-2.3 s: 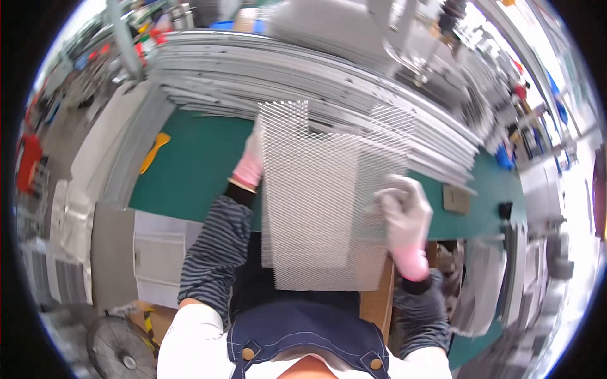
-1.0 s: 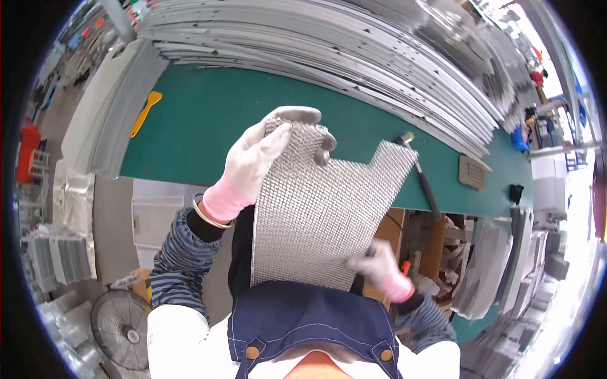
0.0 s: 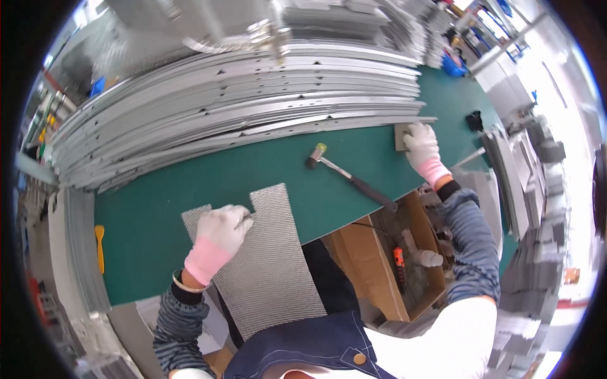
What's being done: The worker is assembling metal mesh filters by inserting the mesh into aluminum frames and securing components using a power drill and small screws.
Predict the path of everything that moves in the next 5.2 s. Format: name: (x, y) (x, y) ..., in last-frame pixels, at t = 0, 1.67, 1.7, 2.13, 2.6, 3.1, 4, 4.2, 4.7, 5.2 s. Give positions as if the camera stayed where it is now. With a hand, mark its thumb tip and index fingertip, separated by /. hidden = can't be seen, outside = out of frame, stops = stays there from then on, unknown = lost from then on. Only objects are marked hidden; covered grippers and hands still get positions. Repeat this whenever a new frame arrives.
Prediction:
silver metal mesh sheets: (264, 270) (252, 268) (253, 268) (264, 268) (258, 262) (245, 285) (251, 264) (247, 279) (237, 304) (237, 321)
beige latch plate: (403, 137) (225, 218) (226, 218) (232, 224) (230, 221) (230, 243) (231, 218) (235, 247) (214, 293) (222, 306)
aluminum frame strip: hidden hidden hidden hidden hidden hidden (203, 101) (195, 104) (150, 257) (169, 274)
left hand: (250, 220)/(246, 218) (217, 220)/(219, 217) (216, 220)/(219, 216) (216, 226)/(218, 218) (196, 205)/(181, 166) (205, 235)/(210, 218) (193, 213)/(187, 178) (196, 237)/(197, 204) (181, 270)/(179, 248) (193, 280)/(188, 263)
right hand: (407, 143)/(408, 139) (247, 219)/(242, 207) (247, 223)/(243, 209) (249, 241)/(242, 222) (249, 239)/(246, 216) (343, 126)/(340, 119) (424, 130)/(415, 114) (401, 148)/(387, 139) (262, 233)/(249, 220) (282, 255)/(265, 233)

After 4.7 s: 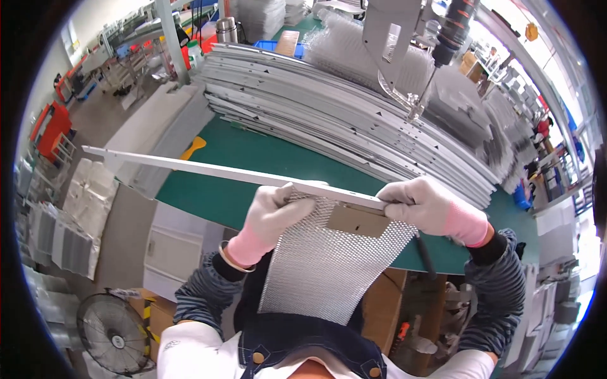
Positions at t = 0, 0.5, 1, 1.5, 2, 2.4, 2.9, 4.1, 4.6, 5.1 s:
silver metal mesh sheets: (324, 256) (320, 266) (332, 270) (333, 280) (330, 277) (339, 265) (348, 260) (220, 69) (309, 282) (323, 291)
beige latch plate: (358, 221) (357, 233) (347, 239) (365, 242) (367, 237) (381, 223) (395, 218) (113, 37) (240, 274) (249, 268)
aluminum frame strip: (289, 183) (297, 203) (304, 203) (319, 203) (322, 197) (334, 170) (357, 171) (115, 116) (297, 231) (359, 260)
left hand: (304, 207)/(315, 193) (314, 217)/(320, 205) (289, 205)/(296, 180) (310, 205)/(310, 181) (313, 199)/(320, 181) (291, 229)/(289, 213) (325, 239)/(311, 240) (149, 123)/(168, 109) (267, 231)/(261, 218) (349, 267)/(338, 257)
right hand: (389, 213)/(378, 205) (394, 230)/(386, 216) (411, 261)/(395, 235) (420, 258)/(410, 222) (416, 258)/(417, 209) (386, 218)/(380, 192) (396, 206)/(395, 186) (328, 34)/(348, 49) (363, 260)/(363, 254) (363, 279)/(364, 273)

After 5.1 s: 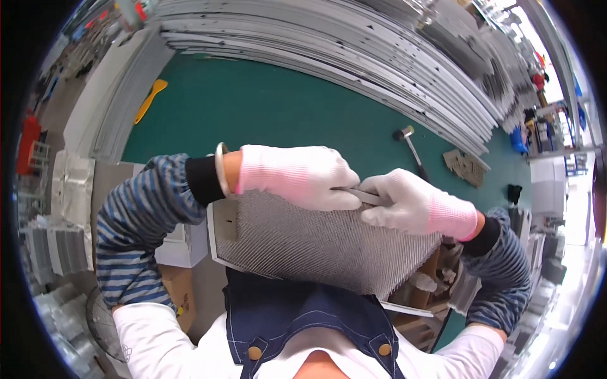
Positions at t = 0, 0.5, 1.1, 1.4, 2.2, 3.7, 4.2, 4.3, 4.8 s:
silver metal mesh sheets: (321, 237) (324, 238) (287, 226) (311, 227) (310, 224) (306, 212) (295, 206) (292, 204) (289, 161)
beige latch plate: (227, 221) (226, 220) (201, 220) (221, 211) hidden (242, 161) (233, 173) (227, 178) (222, 131)
aluminum frame strip: (360, 195) (352, 191) (328, 173) (358, 186) (372, 192) (313, 152) (305, 157) (302, 158) (302, 99)
small clear-handled screwdriver: hidden hidden hidden hidden hidden hidden hidden (191, 123) (174, 116)
left hand: (350, 205)/(334, 193) (342, 200)/(320, 193) (309, 181)/(288, 173) (344, 193)/(334, 190) (361, 200)/(348, 186) (331, 182)/(354, 177) (214, 146)/(234, 136) (178, 137)/(190, 122) (243, 201)/(243, 193)
right hand: (368, 218)/(367, 211) (363, 207)/(356, 200) (372, 195)/(352, 178) (380, 205)/(366, 189) (380, 216)/(367, 185) (372, 202)/(365, 173) (370, 195)/(363, 181) (372, 195)/(365, 183) (391, 157)/(396, 159)

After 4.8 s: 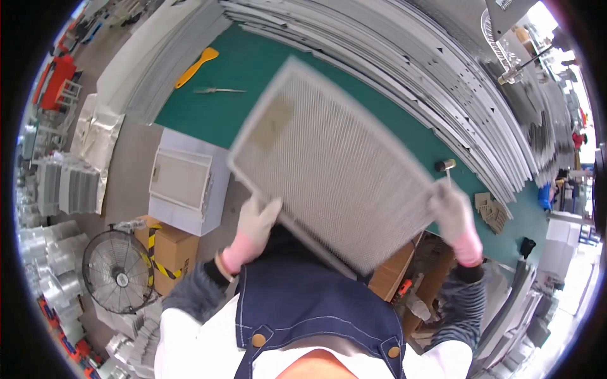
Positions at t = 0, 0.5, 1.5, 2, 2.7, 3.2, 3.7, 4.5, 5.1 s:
silver metal mesh sheets: (332, 171) (314, 215) (347, 255) (338, 250) (337, 244) (349, 255) (340, 254) (337, 252) (352, 218)
beige latch plate: (271, 123) (399, 223) (400, 280) (404, 274) (406, 267) (413, 276) hidden hidden (417, 235)
aluminum frame strip: (360, 112) (365, 159) (390, 227) (368, 213) (347, 205) (332, 203) (316, 199) (315, 195) (371, 177)
left hand: (275, 198)/(276, 188) (334, 191)/(319, 168) (379, 238)/(367, 225) (343, 219)/(337, 210) (302, 208)/(296, 197) (311, 208)/(307, 203) (294, 206)/(308, 193) (288, 207)/(302, 180) (273, 164)/(285, 153)
right hand: (430, 194)/(433, 196) (349, 302)/(339, 283) (403, 245)/(405, 241) (400, 235)/(399, 223) (392, 227)/(398, 221) (339, 217)/(349, 213) (322, 208)/(341, 201) (317, 224)/(332, 204) (367, 270)/(367, 241)

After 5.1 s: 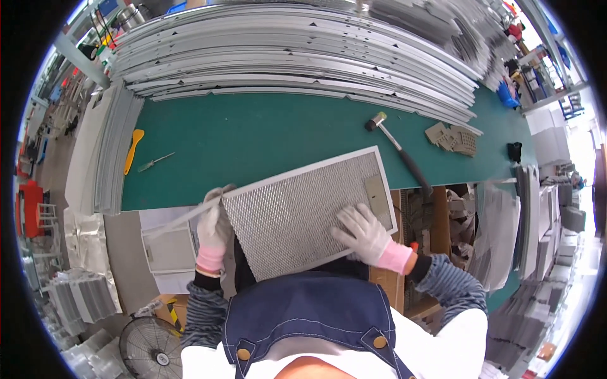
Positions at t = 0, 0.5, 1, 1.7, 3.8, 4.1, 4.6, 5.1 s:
silver metal mesh sheets: (305, 213) (334, 117) (294, 211) (314, 227) (260, 105) (228, 105) (210, 96) (222, 92)
beige latch plate: (377, 197) hidden hidden hidden (185, 103) (175, 100) (165, 88) (171, 77)
aluminum frame strip: (303, 169) (415, 120) (361, 211) (377, 232) (253, 75) (232, 85) (216, 78) (232, 66)
black-handled mallet: (399, 149) (399, 149) (399, 149) (399, 149) (399, 149) (395, 142) (387, 131) outside
left hand: (215, 201)/(223, 186) (166, 98)/(158, 72) (202, 131)/(195, 100) (323, 166)/(348, 140) (150, 72)/(143, 67) (349, 135)/(331, 106) (330, 122)/(312, 95) (329, 101)/(316, 89)
right hand: (351, 252)/(333, 227) (363, 152)/(361, 135) (334, 114)/(326, 101) (380, 119)/(358, 86) (385, 105)/(385, 107) (356, 124)/(359, 121) (381, 131)/(384, 120) (405, 30)/(393, 17)

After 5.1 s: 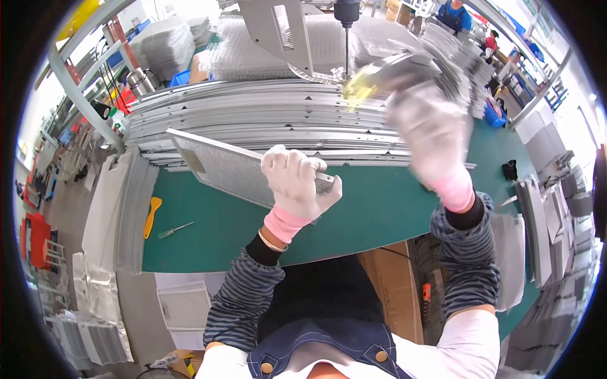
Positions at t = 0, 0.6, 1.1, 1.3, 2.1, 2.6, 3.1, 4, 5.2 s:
silver metal mesh sheets: (239, 175) (238, 175) (233, 174) (220, 184) (228, 177) (235, 179) (231, 183) (253, 165) (276, 252)
beige latch plate: (193, 160) (188, 164) (186, 166) (175, 178) (186, 170) (188, 170) (186, 171) (204, 148) (262, 194)
aluminum frame strip: (245, 152) (241, 154) (237, 147) (222, 166) (228, 161) (233, 158) (225, 154) (254, 130) (315, 240)
black-handled mallet: (403, 85) (380, 172) (345, 207) (369, 202) (401, 208) stops
orange power drill with screw feeder: (347, 9) (347, 9) (347, 9) (347, 9) outside (348, 30) (375, 65) (260, 135) hidden
left hand: (330, 177)/(318, 170) (332, 182)/(318, 157) (325, 179)/(312, 151) (320, 188)/(306, 172) (344, 201)/(328, 186) (340, 195)/(338, 173) (341, 189)/(337, 171) (353, 202)/(335, 194) (247, 210)/(237, 192)
right hand: (383, 117)/(373, 104) (371, 180)/(363, 173) (344, 193)/(336, 200) (365, 187)/(359, 184) outside outside (367, 6)/outside (199, 105)/(193, 84) unknown

